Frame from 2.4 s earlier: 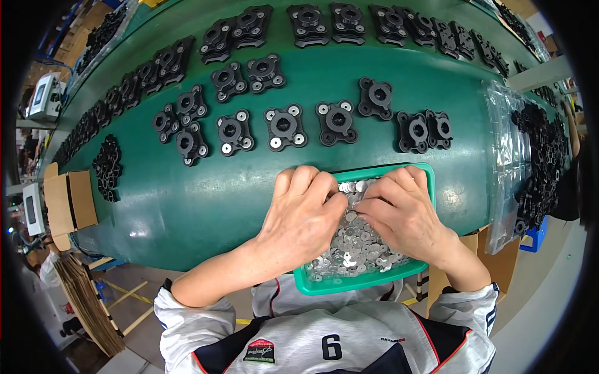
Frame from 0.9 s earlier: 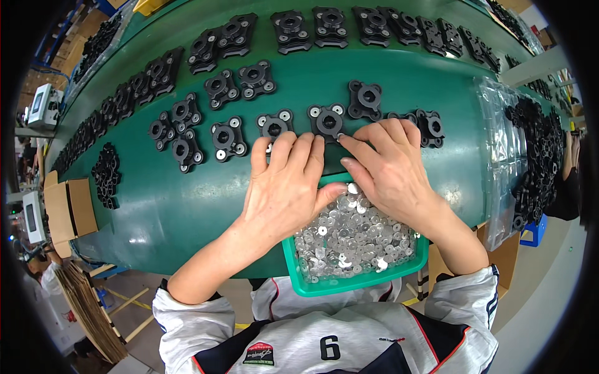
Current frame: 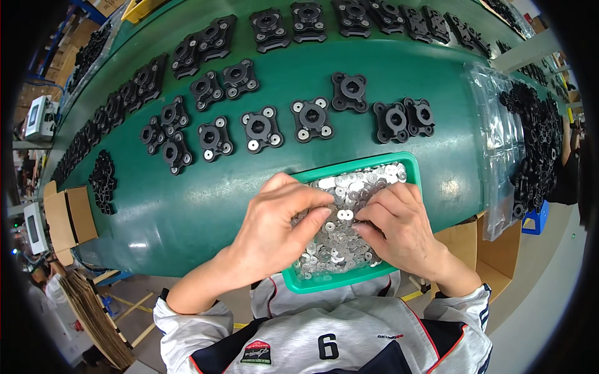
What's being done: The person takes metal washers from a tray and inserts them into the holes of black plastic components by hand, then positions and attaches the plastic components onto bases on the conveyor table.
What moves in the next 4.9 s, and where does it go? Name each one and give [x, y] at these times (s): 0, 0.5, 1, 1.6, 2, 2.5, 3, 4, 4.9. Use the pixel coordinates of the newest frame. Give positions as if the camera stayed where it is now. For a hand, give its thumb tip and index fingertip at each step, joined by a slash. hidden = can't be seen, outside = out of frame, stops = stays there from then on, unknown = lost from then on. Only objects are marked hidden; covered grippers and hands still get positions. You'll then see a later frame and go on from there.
metal washer: hidden [329, 99] hidden hidden hidden hidden [342, 76] stops
metal washer: hidden hidden hidden hidden hidden hidden hidden [378, 112] [362, 107]
left hand: [321, 218]/[327, 206] [316, 106]/[322, 100] [320, 88]/[323, 87] [328, 107]/[325, 83] [348, 114]/[340, 84] [364, 106]/[345, 87] [332, 197]/[345, 188] [335, 118]/[344, 110] [340, 137]/[337, 111]
right hand: [362, 226]/[361, 219] [372, 231]/[369, 227] [380, 90]/[375, 84] [377, 99]/[362, 85] [379, 108]/[369, 82] [387, 111]/[375, 82] [370, 198]/[364, 187] [387, 119]/[384, 115] [376, 128]/[373, 112]

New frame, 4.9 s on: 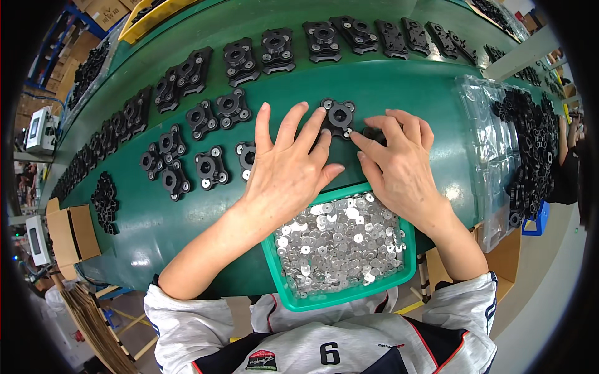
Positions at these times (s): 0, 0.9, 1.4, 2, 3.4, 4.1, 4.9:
black plastic four-hole component: [373, 137] [373, 137] [373, 137] [373, 137] [375, 149] [380, 145] [380, 145]
left hand: [328, 165]/[324, 139] [336, 236]/[347, 226] [339, 241]/[348, 234] [350, 136]/[361, 131] [352, 168]/[359, 136] [351, 232]/[362, 221] [357, 171]/[368, 167]
right hand: [364, 153]/[360, 138] [370, 230]/[364, 222] [373, 231]/[370, 230] [401, 128]/[399, 125] [396, 161]/[389, 136] [389, 233]/[384, 223] [375, 232]/[377, 227]

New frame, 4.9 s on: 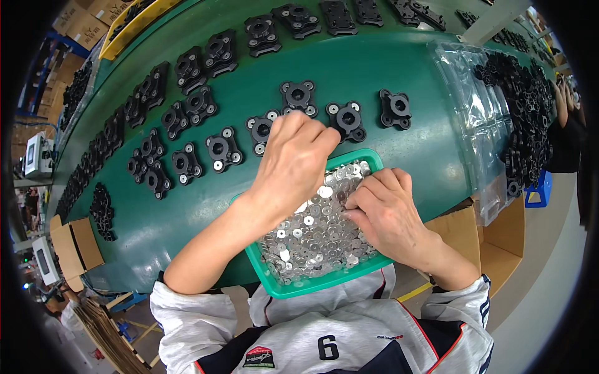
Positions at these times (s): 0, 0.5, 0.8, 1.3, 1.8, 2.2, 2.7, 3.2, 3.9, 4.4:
black plastic four-hole component: [346, 122] [346, 122] [346, 122] [346, 122] [346, 122] [347, 122] [355, 121] [349, 78] [345, 73] [345, 73]
black plastic four-hole component: [395, 109] [395, 109] [395, 109] [395, 109] [395, 109] [395, 109] [397, 109] [369, 119] stops
metal washer: hidden [339, 140] [338, 139] [339, 137] [339, 136] hidden hidden hidden [340, 87] [340, 87]
metal washer: hidden [380, 168] [372, 138] [361, 136] [359, 132] [359, 133] [361, 130] [357, 85] stops
left hand: [323, 150]/[333, 144] [329, 156]/[334, 138] [340, 181]/[335, 141] [342, 186]/[337, 140] [346, 186]/[335, 137] [341, 156]/[333, 112] [351, 127]/[353, 96] [344, 101]/[345, 82] [328, 212]/[335, 206] [340, 122]/[346, 115]
right hand: [352, 211]/[351, 205] [381, 183]/[377, 173] [379, 146]/[375, 135] [371, 141]/[365, 133] [368, 160]/[368, 142] [372, 127]/[368, 103] [395, 126]/[394, 97] [372, 134]/[367, 104] [359, 215]/[357, 213] [399, 126]/[391, 113]

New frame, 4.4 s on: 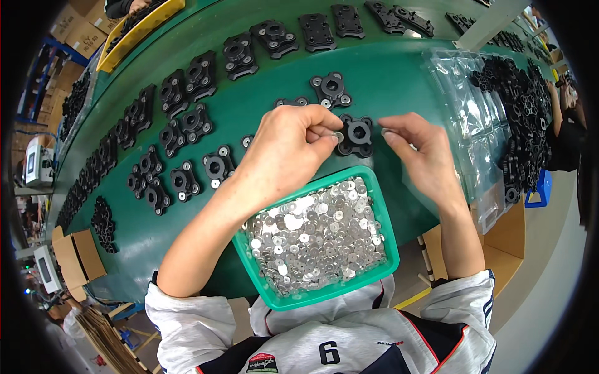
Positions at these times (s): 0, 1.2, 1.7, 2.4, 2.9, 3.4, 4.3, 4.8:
metal washer: [338, 136] [337, 122] [337, 125] [344, 122] stops
metal washer: [385, 131] [358, 125] [356, 125] [364, 120] stops
metal washer: hidden hidden hidden hidden hidden [371, 226] [373, 145] [365, 147]
left hand: [326, 141]/[332, 133] [308, 127]/[341, 90] [310, 141]/[340, 92] [329, 231]/[335, 220] [322, 226]/[331, 221] [335, 152]/[333, 151] [331, 160]/[343, 148] [339, 159]/[342, 153]
right hand: [388, 141]/[380, 128] [380, 138]/[366, 131] [378, 143]/[362, 130] [367, 227]/[361, 221] [366, 239]/[366, 236] [377, 228]/[375, 225] [380, 153]/[377, 148] [379, 161]/[372, 151]

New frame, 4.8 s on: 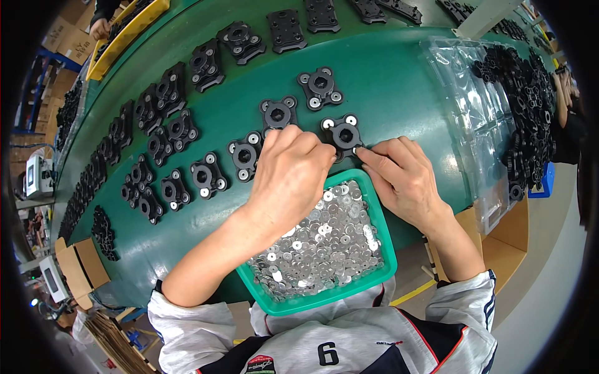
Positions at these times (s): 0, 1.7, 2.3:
metal washer: [336, 155] [345, 149] [347, 148]
left hand: [327, 164]/[331, 158] [348, 188]/[345, 153] [345, 185]/[345, 153]

